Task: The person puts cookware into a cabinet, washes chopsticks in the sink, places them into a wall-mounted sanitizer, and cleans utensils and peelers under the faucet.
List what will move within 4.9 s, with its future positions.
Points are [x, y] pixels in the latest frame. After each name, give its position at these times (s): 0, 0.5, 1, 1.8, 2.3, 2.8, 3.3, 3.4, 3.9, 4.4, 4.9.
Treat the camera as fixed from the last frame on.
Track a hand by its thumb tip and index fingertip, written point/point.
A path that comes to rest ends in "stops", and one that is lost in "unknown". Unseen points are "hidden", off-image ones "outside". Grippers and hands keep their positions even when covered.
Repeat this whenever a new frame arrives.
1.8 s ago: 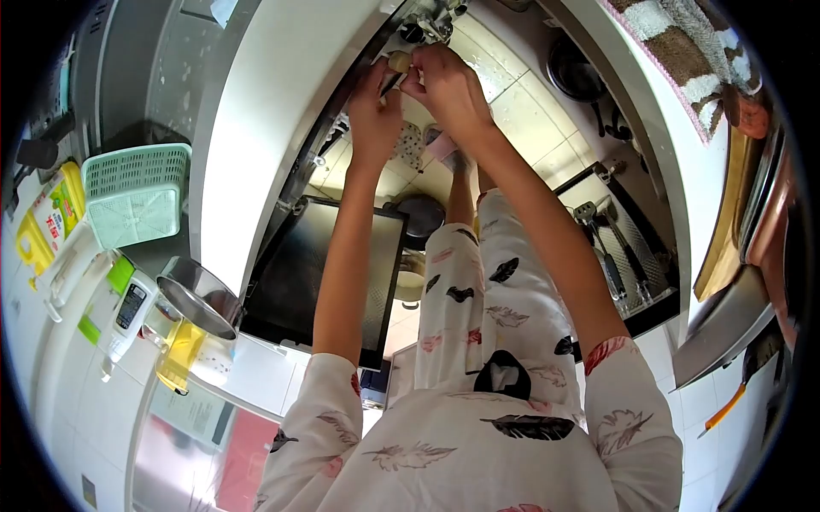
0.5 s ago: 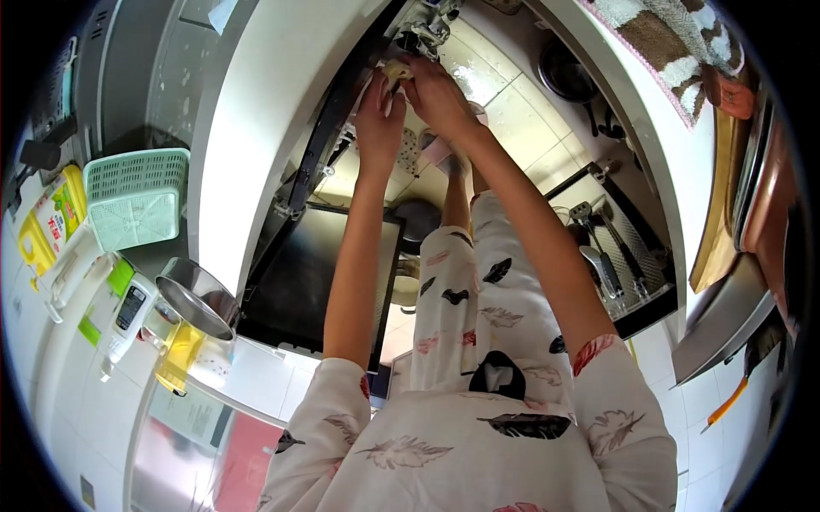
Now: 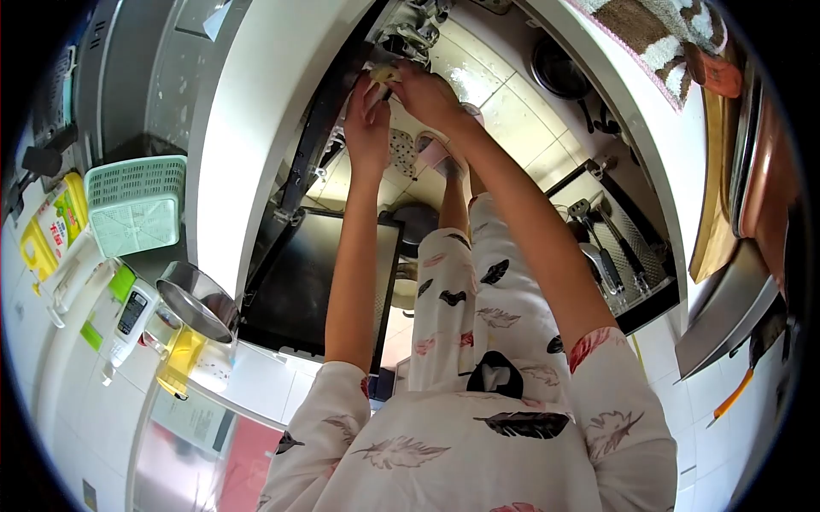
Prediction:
blue-grey Y-shaped peeler: hidden hidden hidden hidden hidden hidden hidden hidden [75, 74] [84, 67] [120, 89]
left hand: [385, 106]/[367, 76] [388, 135]/[390, 115] [337, 218]/[347, 194] [160, 69]/[174, 47] unknown
right hand: [391, 85]/[400, 69] [438, 132]/[448, 129] [442, 183]/[445, 176] unknown

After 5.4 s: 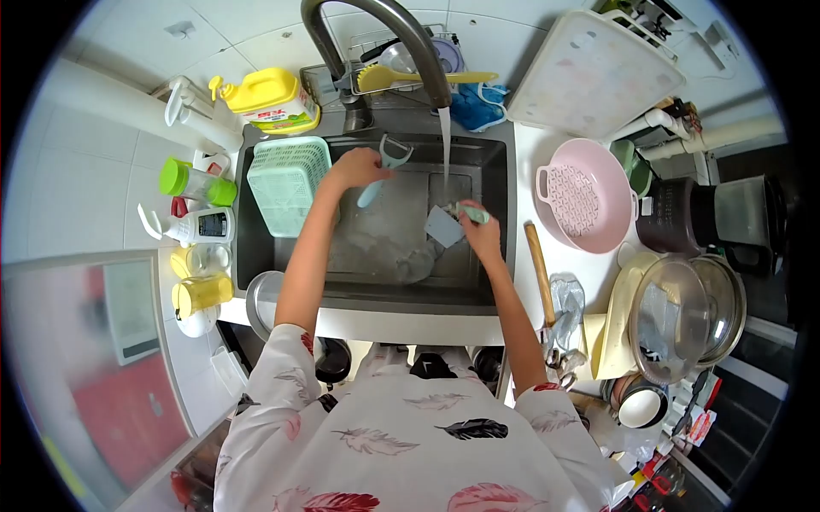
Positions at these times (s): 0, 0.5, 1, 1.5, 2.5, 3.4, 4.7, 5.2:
blue-grey Y-shaped peeler: [383, 170] [395, 135] [392, 259] [392, 255] [387, 269] [388, 288] stops
green peeler with cream head: [470, 212] [426, 265] [430, 250] [421, 253] [405, 266] [414, 276] [422, 280] [423, 282]
grey dishcloth: [415, 262] [415, 262] [419, 239] [439, 243] [438, 250] [441, 249] [451, 248] [471, 240]
left hand: [391, 174]/[376, 174] [403, 140]/[391, 142] [402, 254]/[403, 251] [395, 260]/[387, 252] [398, 276]/[408, 275] [404, 287]/[401, 300] [410, 294]/[403, 316] [408, 294]/[400, 317]
right hand: [462, 212]/[463, 204] [427, 272]/[430, 263] [419, 255]/[427, 254] [428, 243]/[418, 243] [432, 256]/[438, 242] [431, 249]/[433, 245] [453, 240]/[449, 244] [473, 231]/[455, 230]

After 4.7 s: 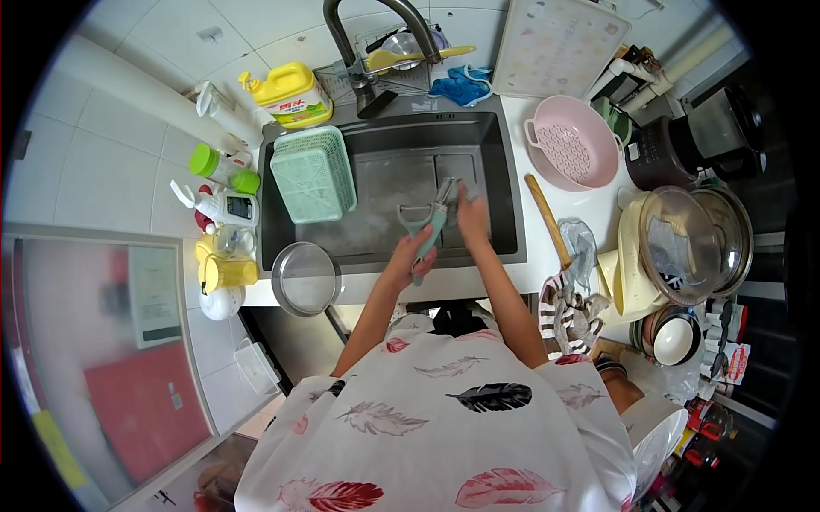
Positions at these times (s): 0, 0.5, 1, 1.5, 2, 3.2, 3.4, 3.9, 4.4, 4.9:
green peeler with cream head: [439, 214] [440, 215] [444, 218] [443, 218] [439, 218] [442, 219] [432, 204] [425, 204] [434, 213] [434, 215]
grey dishcloth: [461, 192] [478, 184] [470, 185] [461, 191] [462, 188] [458, 194] [483, 182] [470, 185] [446, 189] [445, 185]
left hand: [431, 229]/[426, 252] [429, 228]/[424, 252] [431, 228]/[424, 255] [434, 229]/[429, 245] [433, 227]/[428, 241] [436, 228]/[431, 243] [429, 227]/[424, 242] [424, 238]/[411, 227] [436, 234]/[428, 227] [436, 231]/[429, 243]
right hand: [462, 182]/[460, 192] [478, 175]/[462, 179] [464, 177]/[465, 176] [457, 186]/[456, 184] [462, 182]/[460, 182] [461, 200]/[462, 187] [484, 186]/[486, 169] [473, 185]/[475, 173] [440, 194]/[446, 182] [447, 200]/[448, 188]

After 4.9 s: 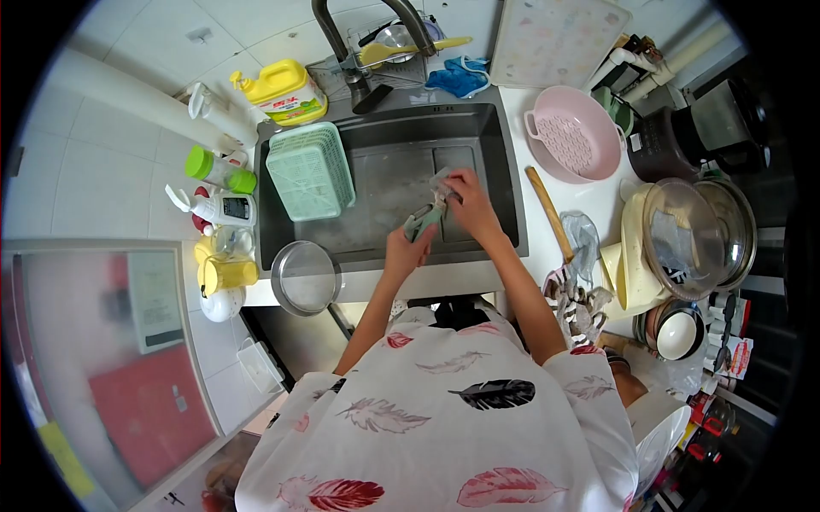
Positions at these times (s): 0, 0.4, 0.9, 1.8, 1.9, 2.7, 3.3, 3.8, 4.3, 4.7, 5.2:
blue-grey Y-shaped peeler: [413, 228] [423, 228] [418, 230] [424, 238] [427, 243] [424, 240] [422, 239] [417, 239] [415, 237] [412, 235] [409, 230]
grey dishcloth: [443, 180] [461, 180] [485, 164] [445, 190] [469, 179] [473, 179] [468, 187] [474, 195] [455, 203] [463, 199] [456, 198]
left hand: [435, 228]/[428, 240] [443, 227]/[435, 241] [436, 229]/[430, 244] [438, 234]/[432, 223] [438, 234]/[431, 223] [436, 230]/[429, 213] [430, 236]/[425, 217] [423, 237]/[419, 216] [431, 233]/[422, 216] [432, 233]/[424, 221] [427, 230]/[420, 226]
right hand: [446, 195]/[446, 184] [460, 187]/[461, 174] [485, 163]/[489, 162] [459, 196]/[455, 182] [468, 187]/[465, 172] [482, 191]/[480, 171] [479, 198]/[469, 181] [479, 206]/[468, 194] [464, 208]/[454, 194] stops

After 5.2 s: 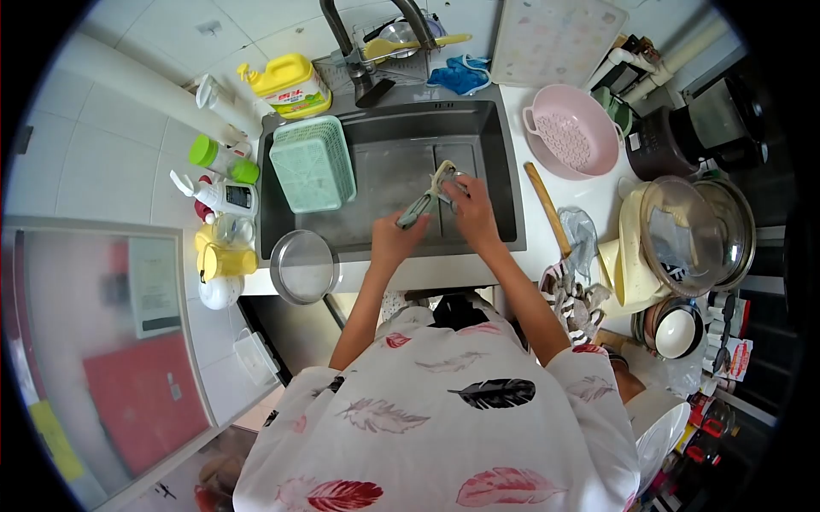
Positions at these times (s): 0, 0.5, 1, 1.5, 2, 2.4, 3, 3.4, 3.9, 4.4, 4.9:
blue-grey Y-shaped peeler: [407, 219] [408, 216] [414, 210] [412, 218] [419, 211] [415, 216] [413, 214] [394, 205] [402, 169] [442, 131] [441, 129]
green peeler with cream head: [432, 195] [429, 198] [429, 193] [428, 212] [429, 221] [428, 225] [423, 226] [407, 205] [413, 162] [459, 130] [447, 122]
grey dishcloth: [454, 188] [446, 186] [430, 199] [426, 200] [431, 195] [440, 198] [440, 199] [462, 194] stops
left hand: [425, 218]/[419, 215] [427, 217]/[423, 229] [425, 211]/[429, 223] [424, 214]/[428, 225] [428, 211]/[433, 220] [429, 211]/[430, 220] [425, 216]/[425, 226] [407, 205]/[412, 215] [413, 172]/[418, 176] [453, 130]/[458, 143] [448, 131]/[440, 137]
right hand: [464, 196]/[449, 181] [452, 203]/[440, 188] [442, 207]/[431, 190] [442, 219]/[432, 203] [436, 212]/[429, 196] [445, 213]/[434, 197] [443, 213]/[434, 205] [416, 133]/[406, 107] [395, 110]/[386, 87] [454, 120]/[480, 116] [450, 125]/[440, 134]

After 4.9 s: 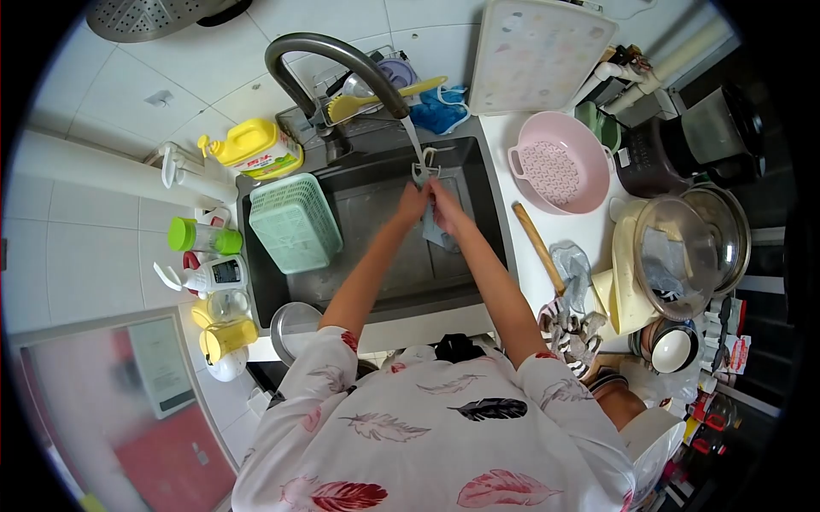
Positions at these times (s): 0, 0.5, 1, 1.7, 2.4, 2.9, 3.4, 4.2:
blue-grey Y-shaped peeler: [422, 179] [439, 179] [411, 175] [468, 185] [426, 179] [451, 256] [478, 296] [461, 365]
green peeler with cream head: [428, 170] [430, 167] [401, 163] [406, 165] [362, 164] [379, 193] [431, 300] [418, 368]
left hand: [430, 181]/[422, 185] [435, 184]/[428, 181] [389, 182]/[394, 175] [394, 174]/[395, 163] [355, 171]/[350, 163] [369, 200]/[370, 195] [423, 307]/[421, 297] [420, 374]/[421, 372]
right hand: [432, 175]/[422, 185] [430, 176]/[426, 179] [416, 168]/[424, 165] [476, 197]/[480, 193] [437, 186]/[441, 175] [457, 262]/[465, 252] [484, 330]/[473, 313] [462, 371]/[462, 365]

